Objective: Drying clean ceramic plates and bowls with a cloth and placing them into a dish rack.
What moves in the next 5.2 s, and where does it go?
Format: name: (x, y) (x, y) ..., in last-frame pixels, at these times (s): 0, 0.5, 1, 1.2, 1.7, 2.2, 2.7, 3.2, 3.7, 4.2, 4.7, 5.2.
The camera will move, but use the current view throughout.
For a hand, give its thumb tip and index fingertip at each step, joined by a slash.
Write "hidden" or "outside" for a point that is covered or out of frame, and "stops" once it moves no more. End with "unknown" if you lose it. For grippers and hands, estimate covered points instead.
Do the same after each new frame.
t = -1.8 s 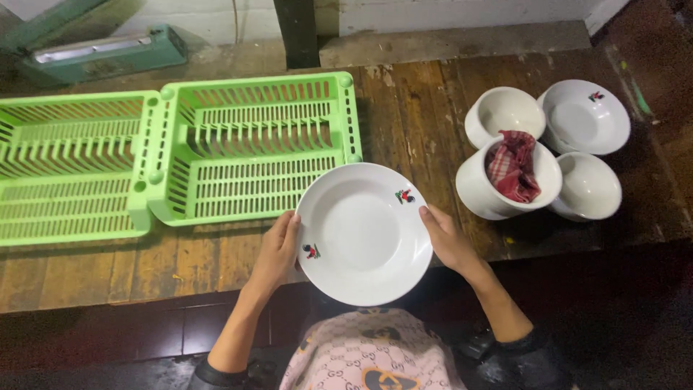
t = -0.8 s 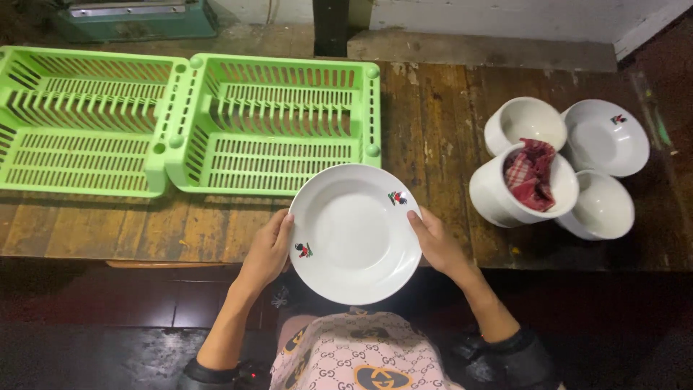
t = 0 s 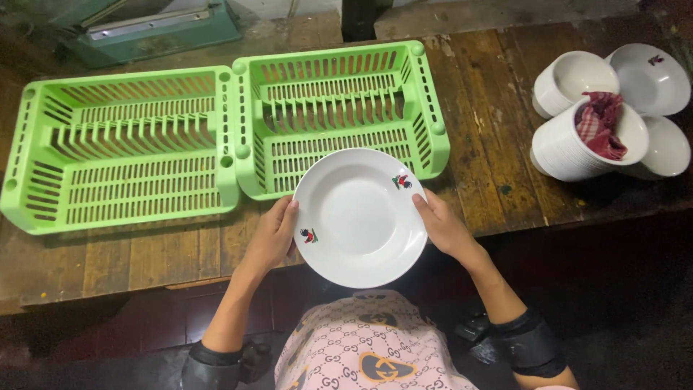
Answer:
white deep plate with rooster print: (361, 219) (356, 215) (287, 222) (237, 224) (162, 216) (173, 208) (183, 103) (200, 105) (208, 108) stops
left hand: (296, 204)/(307, 206) (293, 206)/(305, 208) (228, 218)/(237, 213) (182, 223)/(188, 210) (104, 208)/(134, 203) (119, 191)/(157, 188) (117, 127)/(140, 123) (135, 145)/(153, 141) (51, 174)/(85, 165) (87, 198)/(115, 185) (216, 206)/(230, 192) (214, 215)/(228, 201)
right hand: (414, 196)/(401, 190) (408, 191)/(398, 184) (339, 197)/(335, 191) (292, 204)/(294, 196) (228, 246)/(205, 235) (200, 232)/(207, 229) (198, 123)/(204, 120) (209, 125)/(229, 113) (204, 150)/(213, 146) (289, 181)/(285, 173) (401, 183)/(383, 176) (400, 188)/(384, 182)

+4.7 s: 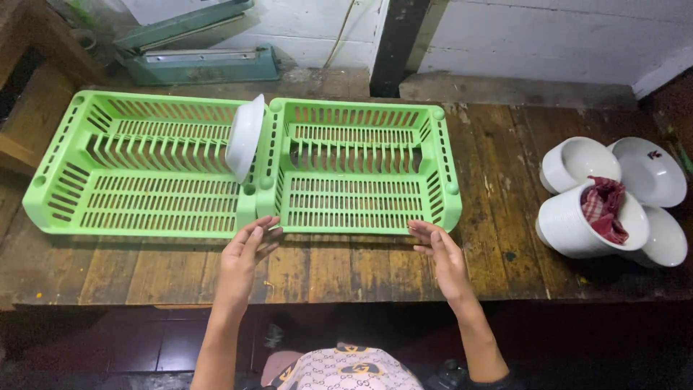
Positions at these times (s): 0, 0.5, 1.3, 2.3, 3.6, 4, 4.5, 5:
tall stack of white bowls: (591, 221) (591, 221) (591, 221) (591, 221) (591, 221) (591, 221) (555, 228) (526, 187)
left hand: (256, 231)/(268, 218) (253, 239)/(265, 227) (369, 232)/(374, 221) (392, 243)/(393, 229) (625, 263)/(614, 251) (597, 238)/(554, 228) (549, 233)/(539, 238) (519, 197)/(517, 199)
right hand: (437, 231)/(415, 222) (432, 236)/(414, 227) (528, 234)/(504, 222) (533, 238)/(509, 227) outside/(685, 266) (643, 252)/(615, 248) (600, 244)/(569, 236) (564, 197)/(540, 195)

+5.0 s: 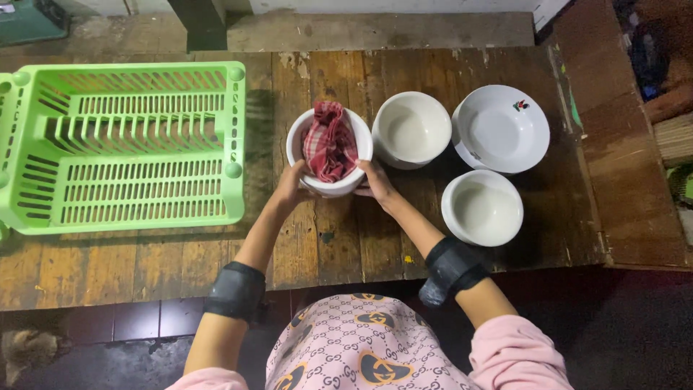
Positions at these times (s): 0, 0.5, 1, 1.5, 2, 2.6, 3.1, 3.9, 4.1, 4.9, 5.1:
white deep plate with rooster print: (502, 129) (502, 129) (502, 129) (502, 129) (485, 131) (512, 128) (515, 126) (363, 217) (361, 215) (359, 206) (332, 204)
stack of white rooster plates: (498, 133) (498, 133) (498, 133) (498, 133) (483, 135) (509, 131) (512, 129) (362, 219) (361, 217) (356, 208) (355, 205)
tall stack of white bowls: (329, 151) (324, 116) (316, 114) stops
left hand: (307, 166)/(316, 166) (301, 128)/(308, 133) (352, 138)/(335, 112) (453, 119)/(448, 108) (449, 132)/(427, 124) (466, 134)/(468, 130) (459, 135)/(456, 130) (325, 230)/(325, 228) (325, 228)/(322, 224) (319, 209)/(312, 202) (281, 201)/(298, 199)
right hand: (359, 161)/(359, 155) (352, 124)/(353, 125) (377, 159)/(372, 157) (500, 182)/(495, 175) (530, 152)/(541, 156) (540, 150)/(538, 147) (550, 153)/(543, 146) (392, 231)/(395, 221) (389, 226)/(395, 218) (408, 201)/(411, 186) (389, 178)/(388, 167)

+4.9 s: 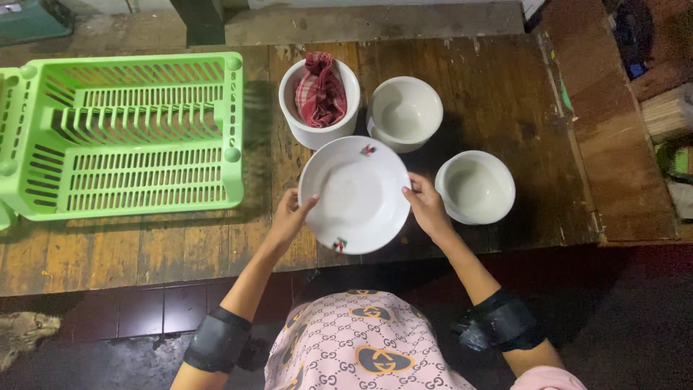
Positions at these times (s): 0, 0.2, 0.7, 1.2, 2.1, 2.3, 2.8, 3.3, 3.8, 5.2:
white deep plate with rooster print: (355, 195) (327, 192) (259, 200) (265, 208) (263, 218) (256, 224) (265, 223) (296, 222) (288, 217) (283, 224)
red checkered cloth: (319, 91) (319, 91) (303, 79) (251, 150) (231, 254) (275, 214) (263, 261) (232, 211) (245, 181) (254, 196)
left hand: (314, 198)/(308, 193) (275, 190)/(293, 190) (193, 219)/(222, 203) (197, 226)/(227, 209) (192, 237)/(226, 222) (190, 241)/(217, 221) (193, 238)/(223, 221) (223, 228)/(252, 208) (218, 226)/(251, 210) (213, 232)/(240, 215)
right hand: (404, 189)/(407, 174) (384, 165)/(383, 154) (290, 110)/(300, 72) (276, 175)/(260, 166) (247, 273)/(228, 254) (283, 243)/(276, 235) (282, 273)/(260, 271) (251, 232)/(222, 215) (264, 211)/(238, 194) (270, 218)/(256, 194)

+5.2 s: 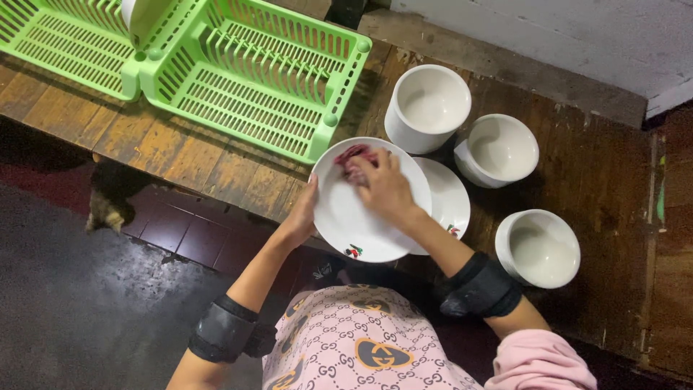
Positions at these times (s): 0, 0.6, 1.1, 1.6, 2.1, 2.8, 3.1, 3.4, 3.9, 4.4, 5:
white deep plate with rooster print: (370, 199) (364, 195) (361, 196) (365, 198) (361, 194) (364, 191) (363, 190) (358, 182) (359, 181) (345, 161) (355, 165)
red checkered cloth: (356, 164) (367, 163) (384, 198) (333, 217) (407, 214) (381, 144) (377, 136) (350, 160) (358, 150) (399, 167) (339, 156)
left hand: (316, 175)/(334, 174) (309, 173)/(329, 177) (307, 172)/(328, 172) (304, 169)/(327, 172) (317, 154)/(318, 150) (336, 161)/(337, 191) (331, 168)/(349, 178) (327, 168)/(338, 185) (331, 168)/(339, 193) (293, 141)/(321, 151) (313, 157)/(346, 164)
right hand: (361, 188)/(359, 162) (370, 187)/(369, 165) (387, 224)/(383, 216) (333, 242)/(323, 207) (387, 240)/(376, 192) (380, 170)/(383, 149) (385, 152)/(382, 144) (350, 183)/(356, 169) (355, 173)/(361, 156) (404, 154)/(403, 147) (334, 183)/(335, 167)

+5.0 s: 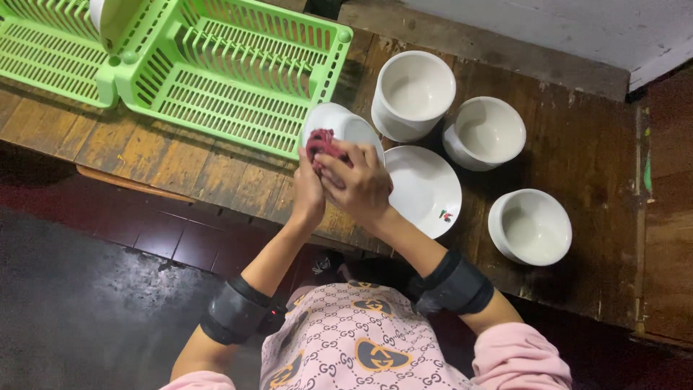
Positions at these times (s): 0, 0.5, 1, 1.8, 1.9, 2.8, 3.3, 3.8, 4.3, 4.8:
white deep plate with rooster print: (341, 157) (324, 150) (330, 151) (358, 178) (360, 182) (354, 167) (344, 153) (359, 136) (377, 171) (358, 160)
red checkered cloth: (324, 148) (367, 138) (353, 156) (398, 119) (381, 123) (349, 136) (342, 147) (417, 161) (444, 200) (429, 193)
left hand: (298, 151)/(332, 156) (269, 141)/(304, 140) (275, 136)/(306, 140) (316, 146)/(337, 169) (325, 146)/(332, 179) (314, 142)/(345, 137) (301, 133)/(332, 133) (303, 131)/(333, 135) (362, 213)/(359, 188) (313, 159)/(316, 156)
right hand: (320, 176)/(320, 160) (362, 158)/(366, 142) (356, 180)/(358, 165) (399, 126)/(400, 121) (374, 133)/(381, 125) (352, 162)/(352, 148) (336, 174)/(337, 156) (423, 145)/(417, 141) (439, 174)/(429, 170) (440, 166)/(436, 160)

